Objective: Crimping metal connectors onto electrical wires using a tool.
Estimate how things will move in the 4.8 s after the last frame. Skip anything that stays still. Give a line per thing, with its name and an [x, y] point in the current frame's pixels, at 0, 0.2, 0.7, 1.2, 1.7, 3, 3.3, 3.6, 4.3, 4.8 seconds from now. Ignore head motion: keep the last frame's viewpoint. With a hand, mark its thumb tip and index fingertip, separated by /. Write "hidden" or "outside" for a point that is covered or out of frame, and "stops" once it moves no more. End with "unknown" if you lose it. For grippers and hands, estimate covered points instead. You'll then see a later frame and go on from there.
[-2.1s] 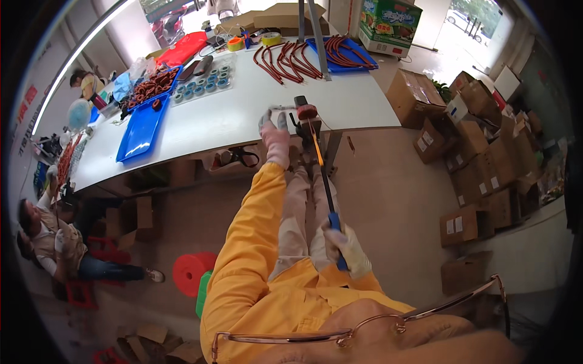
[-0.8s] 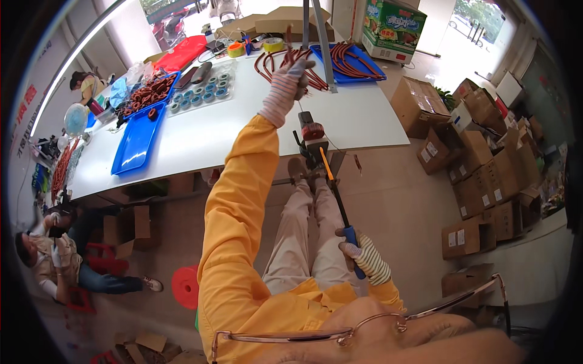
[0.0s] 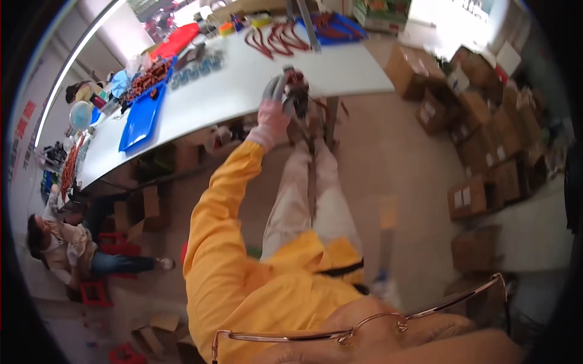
blue-handled hook tool with orange tip: [385, 250] [429, 263] [341, 184] [312, 164] [318, 169] [355, 230] [350, 233] [358, 245] [322, 161] [310, 123]
copper wire with red sleeve: [254, 63] [253, 79] [253, 113] [284, 124] [285, 121] [319, 176] [320, 177] [330, 205] [286, 3] [289, 53]
left hand: [284, 97]/[280, 76] [315, 118]/[333, 99] [260, 103]/[275, 94] [263, 120]/[262, 110] [260, 122]/[263, 110] [307, 178]/[325, 128] [303, 124]/[320, 106] [302, 124]/[319, 114] [272, 32]/[278, 25] [290, 57]/[298, 54]
right hand: [383, 267]/[383, 274] [417, 271]/[411, 275] [331, 219]/[328, 206] [314, 192]/[322, 186] [320, 194]/[332, 192] [355, 270]/[358, 262] [348, 269]/[351, 262] [355, 283]/[356, 275] [323, 186]/[325, 180] [318, 142]/[312, 146]

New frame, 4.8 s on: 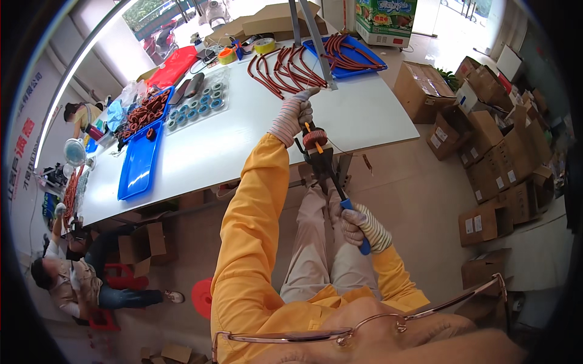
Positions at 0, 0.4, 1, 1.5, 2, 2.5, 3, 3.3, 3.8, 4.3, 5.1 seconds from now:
blue-handled hook tool with orange tip: [338, 187] [358, 266] [364, 243] [328, 206] [387, 300] [391, 268] [331, 260] [340, 272] [351, 261] [360, 247] [372, 272]
copper wire with red sleeve: [308, 89] [333, 178] [325, 35] [303, 93] [332, 149] [363, 222] [269, 228] [288, 229] [279, 231] [274, 225] [275, 232]
left hand: [311, 95]/[318, 90] [300, 139]/[304, 122] [315, 90]/[317, 72] [300, 106]/[305, 102] [322, 177]/[335, 170] [342, 197]/[348, 189] [280, 205]/[286, 194] [296, 204]/[297, 193] [287, 206]/[297, 196] [287, 207]/[312, 204] [293, 217]/[326, 215]
right hand: [348, 212]/[340, 214] [361, 290]/[365, 297] [363, 270]/[360, 266] [336, 230]/[339, 236] [383, 322]/[385, 325] [377, 299]/[371, 285] [330, 289]/[333, 280] [340, 297]/[343, 288] [358, 288]/[364, 271] [373, 272]/[376, 254] [382, 305]/[390, 294]

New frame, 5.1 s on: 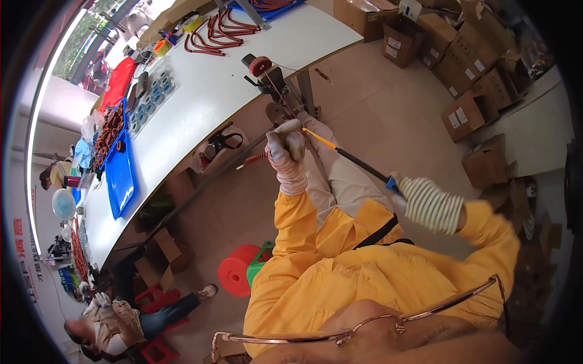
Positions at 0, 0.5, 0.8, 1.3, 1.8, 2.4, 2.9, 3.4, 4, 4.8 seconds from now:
blue-handled hook tool with orange tip: [368, 168] [385, 219] [396, 220] [379, 120] [307, 115] [311, 141] [374, 185] [337, 157] [292, 107] [333, 151]
copper wire with red sleeve: [256, 157] [367, 202] [362, 190] [297, 93] [240, 26] [254, 44] [311, 114] [360, 53] [260, 25] [317, 30]
left hand: [267, 137]/[298, 124] [384, 202]/[388, 168] [317, 135]/[322, 106] [270, 26]/[279, 9] [240, 23]/[248, 24] [235, 56]/[221, 45] [290, 100]/[304, 81] [270, 56]/[276, 41] [253, 53]/[257, 50] [262, 47]/[269, 36]
right hand: [392, 199]/[396, 185] [396, 253]/[399, 231] [407, 258]/[403, 240] [372, 142]/[369, 139] [321, 131]/[315, 136] [327, 162]/[339, 172] [386, 217]/[386, 220] [349, 185]/[348, 183] [298, 124]/[301, 132] [345, 175]/[346, 175]

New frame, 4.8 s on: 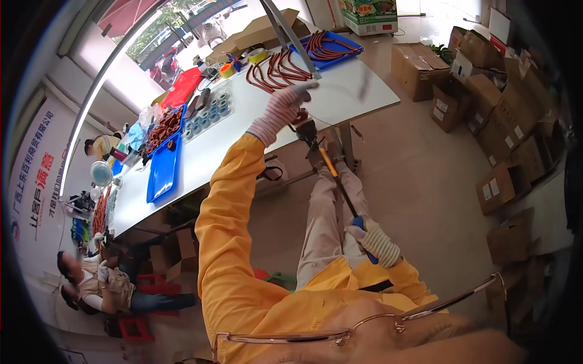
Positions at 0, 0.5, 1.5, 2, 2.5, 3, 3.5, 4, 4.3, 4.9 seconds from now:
blue-handled hook tool with orange tip: [349, 203] [319, 158] [328, 173] [341, 196] [350, 197] [324, 164] [366, 228] [330, 165] [325, 170] [353, 217]
copper wire with red sleeve: [355, 89] [299, 84] [302, 61] [329, 63] [359, 68] [292, 86] [299, 81] [306, 76] [337, 89] [395, 119]
left hand: [306, 98]/[314, 89] [301, 103]/[304, 97] [301, 88]/[305, 81] [289, 114]/[289, 102] [321, 96]/[328, 90] [292, 105]/[294, 99] [314, 132]/[329, 129] [304, 98]/[308, 91] [276, 111]/[274, 105] [324, 108]/[325, 111]
right hand: [353, 226]/[355, 227] [324, 170]/[326, 179] [330, 195]/[333, 199] [351, 219]/[351, 227] [355, 224]/[359, 226] [332, 175]/[333, 186] [370, 255]/[372, 256] [331, 182]/[336, 191] [338, 188]/[340, 198] [361, 240]/[361, 241]

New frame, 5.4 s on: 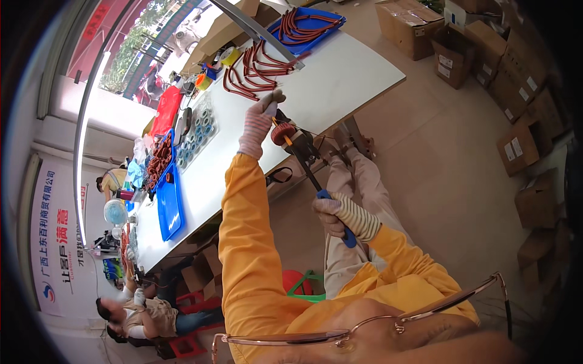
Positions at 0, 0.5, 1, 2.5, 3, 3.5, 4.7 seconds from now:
blue-handled hook tool with orange tip: [316, 185] [391, 266] [353, 218] [394, 198] [314, 86] [307, 84] [307, 84]
copper wire with red sleeve: [275, 86] [328, 177] [351, 66] [383, 145] [383, 145] [326, 117] [313, 92]
left hand: [275, 102]/[279, 92] [271, 142]/[271, 122] [298, 104]/[307, 97] [299, 133]/[284, 118] [295, 139]/[281, 125] [295, 139]/[283, 121] [300, 150]/[287, 124]
right hand: [319, 206]/[331, 214] [391, 286]/[395, 290] [361, 244]/[363, 247] [403, 226]/[408, 211] [319, 88]/[319, 82] [327, 124]/[336, 118] [326, 58]/[319, 63]

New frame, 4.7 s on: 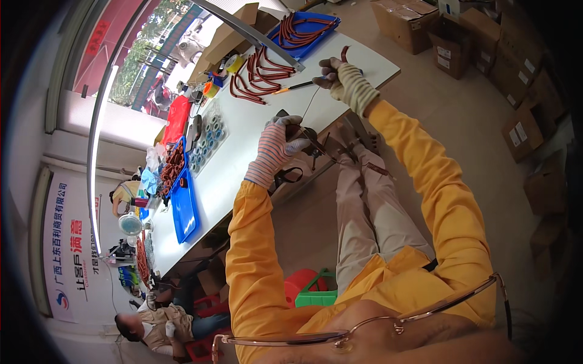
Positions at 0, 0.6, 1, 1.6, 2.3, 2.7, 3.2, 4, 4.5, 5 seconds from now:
copper-wound ring coil: [291, 132] [291, 131] [287, 131] [286, 130] [289, 130] [288, 128] [290, 126] [280, 127] hidden hidden
copper wire with red sleeve: [317, 90] [312, 93] [322, 99] [326, 96] [326, 96] [326, 96] [326, 96] [318, 98] [401, 241] [390, 268]
left hand: [310, 145]/[296, 122] [304, 133]/[294, 120] [296, 136]/[290, 119] [294, 135]/[289, 117] [300, 136]/[294, 118] [301, 132]/[294, 115] [302, 130]/[296, 113] [294, 131]/[288, 111] [348, 242]/[366, 227] [338, 272]/[358, 260]
right hand: [328, 59]/[322, 63] [322, 65]/[316, 69] [336, 74]/[328, 76] [339, 113]/[337, 121] [321, 164]/[336, 158] [343, 116]/[336, 106] [343, 124]/[344, 120] [300, 142]/[289, 135] [325, 232]/[313, 231] [305, 240]/[294, 239]

